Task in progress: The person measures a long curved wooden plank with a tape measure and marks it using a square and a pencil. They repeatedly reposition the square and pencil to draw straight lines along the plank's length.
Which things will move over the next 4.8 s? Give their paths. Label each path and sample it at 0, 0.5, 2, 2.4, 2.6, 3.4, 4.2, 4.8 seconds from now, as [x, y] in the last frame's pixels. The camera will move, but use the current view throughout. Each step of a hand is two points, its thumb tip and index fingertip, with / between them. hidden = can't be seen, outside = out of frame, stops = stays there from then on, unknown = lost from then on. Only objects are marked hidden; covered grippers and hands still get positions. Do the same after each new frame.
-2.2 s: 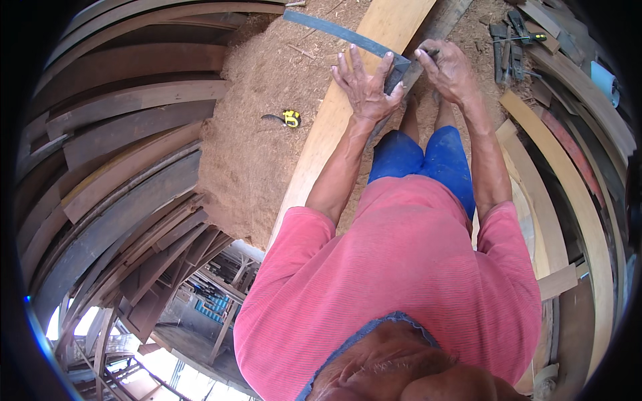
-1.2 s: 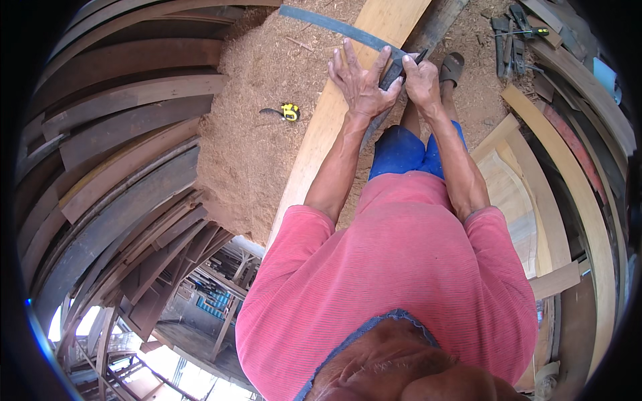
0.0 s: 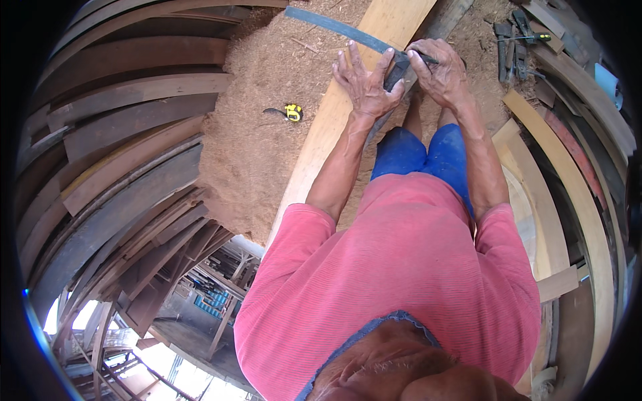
metal try square: [364, 38] [365, 37] [406, 130] [386, 106] [373, 109] [371, 93] [373, 96] [371, 104]
black pencil: [423, 57] [418, 61] [409, 126] [386, 108] [362, 108] [357, 96] [354, 98] [343, 106]
long light wooden plank: [321, 136] [321, 136] [293, 210] [287, 213] [286, 211] [279, 210] [284, 198] [283, 199]
right hand: [411, 54]/[411, 47] [408, 63]/[404, 75] [390, 116]/[396, 113] [364, 109]/[378, 106] [339, 110]/[355, 104] [330, 95]/[356, 85] [329, 92]/[352, 88] [316, 103]/[346, 92]

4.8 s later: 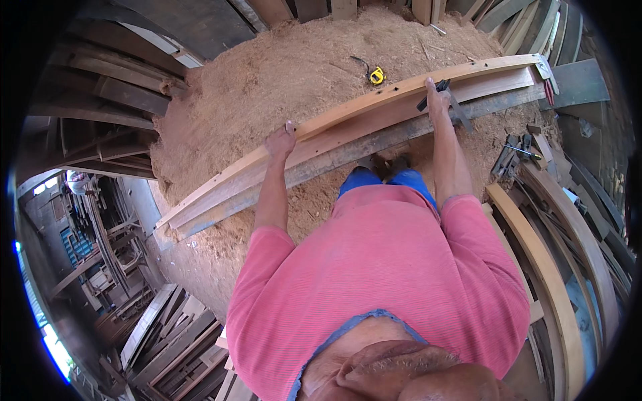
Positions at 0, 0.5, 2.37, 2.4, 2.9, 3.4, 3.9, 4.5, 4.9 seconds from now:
metal try square: [454, 108] [456, 109] [363, 146] [357, 147] [344, 127] stops
black pencil: [432, 96] [437, 94] [381, 183] [374, 182] [358, 158] [360, 158] [360, 158] [384, 170] [370, 153]
long light wooden plank: [311, 127] [308, 128] [323, 145] stops
left hand: [291, 123]/[287, 128] [302, 140]/[293, 121] [322, 165]/[314, 134] [324, 165]/[317, 134] [337, 169]/[346, 140] [341, 163]/[354, 145] stops
right hand: [426, 77]/[436, 92] [429, 77]/[437, 91] [380, 174]/[381, 173] [368, 174]/[370, 173] [347, 153]/[348, 153] [349, 153]/[349, 155] [349, 152]/[349, 155] [379, 162]/[379, 160] [365, 151]/[367, 145]

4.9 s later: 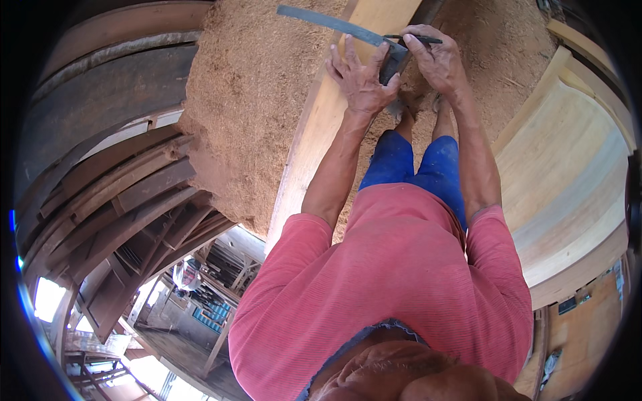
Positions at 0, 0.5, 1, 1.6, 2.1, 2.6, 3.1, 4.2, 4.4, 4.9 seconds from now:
metal try square: [358, 32] [358, 33] [341, 61] [343, 57] [344, 57] [343, 56] [344, 55] [413, 41] [473, 20] outside
black pencil: [415, 38] [413, 55] [395, 86] [399, 83] [400, 83] [423, 78] [406, 73] [445, 76] [496, 68] outside
left hand: [395, 79]/[388, 47] [394, 79]/[387, 47] [379, 109]/[369, 77] unknown
right hand: [406, 39]/[403, 31] [406, 55]/[407, 53] [385, 87]/[381, 87] [388, 84]/[385, 85] [389, 83]/[385, 84] [409, 74]/[408, 72] [395, 69]/[393, 64] [440, 73]/[429, 78] [493, 54]/[480, 53] outside

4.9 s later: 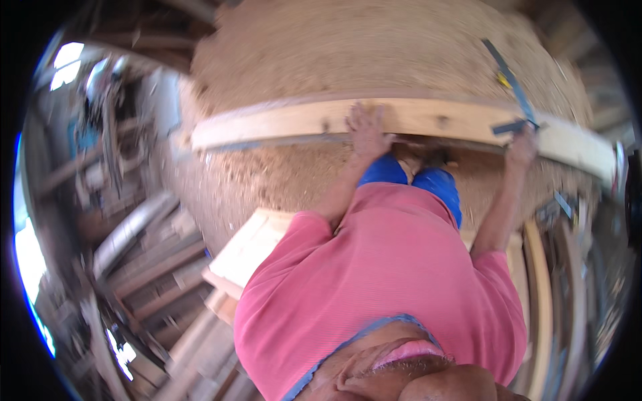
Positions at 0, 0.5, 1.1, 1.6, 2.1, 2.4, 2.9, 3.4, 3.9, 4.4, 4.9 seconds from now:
metal try square: [520, 95] [347, 57] [304, 90] [297, 87] [239, 140] [227, 145] [218, 137] stops
black pencil: [528, 126] [348, 65] [308, 95] [297, 84] [244, 148] [218, 131] [212, 136] [213, 134] [211, 136] [211, 135] [200, 133]
long light wooden plank: [436, 118] [355, 111] [340, 122] [329, 124] [285, 126] stops
left hand: [390, 136]/[378, 105] [302, 131]/[305, 134] [280, 130]/[287, 127] [283, 129]/[291, 126] [244, 155]/[250, 148] [237, 158]/[243, 155] [225, 143]/[231, 140] [221, 146]/[226, 142] stops
right hand: [529, 122]/[519, 120] [339, 74]/[357, 75] [302, 103]/[315, 97] [289, 92]/[303, 89] [244, 152]/[246, 152] [219, 137]/[222, 133] [214, 137]/[211, 137] [215, 136]/[212, 137] [213, 137]/[211, 137] [213, 136]/[211, 137] [198, 136]/[203, 132]

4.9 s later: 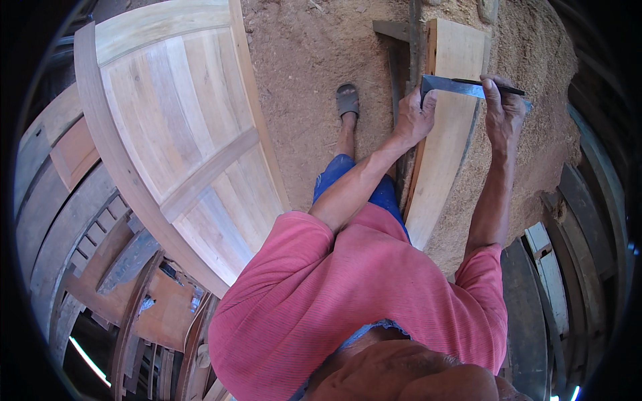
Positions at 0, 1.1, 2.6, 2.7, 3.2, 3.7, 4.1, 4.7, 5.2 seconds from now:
metal try square: [454, 87] [456, 89] [456, 91] [455, 90] [455, 90] [454, 91] [452, 89] [455, 89] [449, 182]
black pencil: [488, 85] [481, 81] [498, 98] [487, 94] [481, 83] [480, 84] [471, 85] [490, 93] [462, 176]
left hand: [435, 91]/[433, 90] [434, 95]/[432, 90] [433, 95]/[432, 93] [433, 95]/[432, 93] [434, 96]/[431, 92] [434, 96]/[431, 91] [434, 96]/[431, 91] [430, 93]/[428, 93] [439, 189]/[447, 179]
right hand: [486, 80]/[484, 76] [475, 85]/[471, 77] [483, 88]/[483, 82] [480, 87]/[478, 80] [473, 78]/[469, 72] [473, 79]/[468, 74] [466, 80]/[461, 77] [485, 86]/[476, 84] [461, 167]/[451, 165]

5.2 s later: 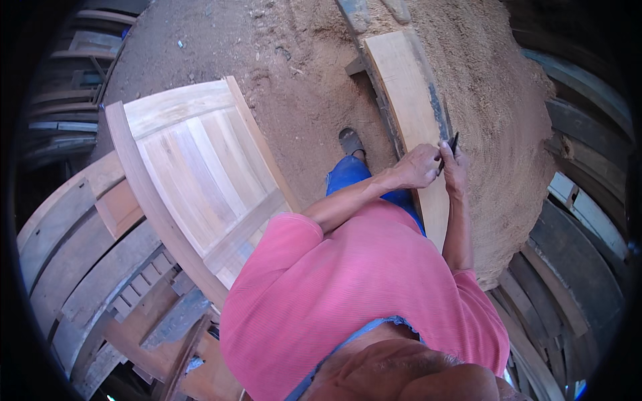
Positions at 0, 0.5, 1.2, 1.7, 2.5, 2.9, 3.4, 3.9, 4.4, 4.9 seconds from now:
metal try square: [441, 160] [495, 272] [423, 278] [421, 279] [441, 302] [471, 274] [466, 257] [467, 244] [462, 233] [458, 260]
black pencil: [450, 150] [486, 275] [422, 274] [427, 276] [444, 295] [467, 264] [464, 251] [462, 239] [463, 232] [455, 264]
long light wooden plank: [436, 226] [436, 226] [436, 226] [432, 223] [453, 249] [451, 239] [449, 239] [443, 230] [447, 226] [439, 244]
left hand: [435, 169]/[439, 159] [419, 209]/[442, 211] [422, 189]/[442, 198] [406, 179]/[440, 183] [438, 166]/[446, 168] [437, 183]/[453, 178] [433, 189]/[451, 185] [427, 181]/[449, 173] [418, 171]/[457, 181] [425, 229]/[452, 227]
right hand: [444, 143]/[438, 147] [494, 267]/[488, 263] [432, 274]/[423, 271] [435, 270]/[425, 268] [452, 291]/[442, 287] [468, 262]/[462, 265] [459, 252]/[454, 254] [459, 239]/[455, 243] [459, 235]/[457, 237] [456, 260]/[453, 260]

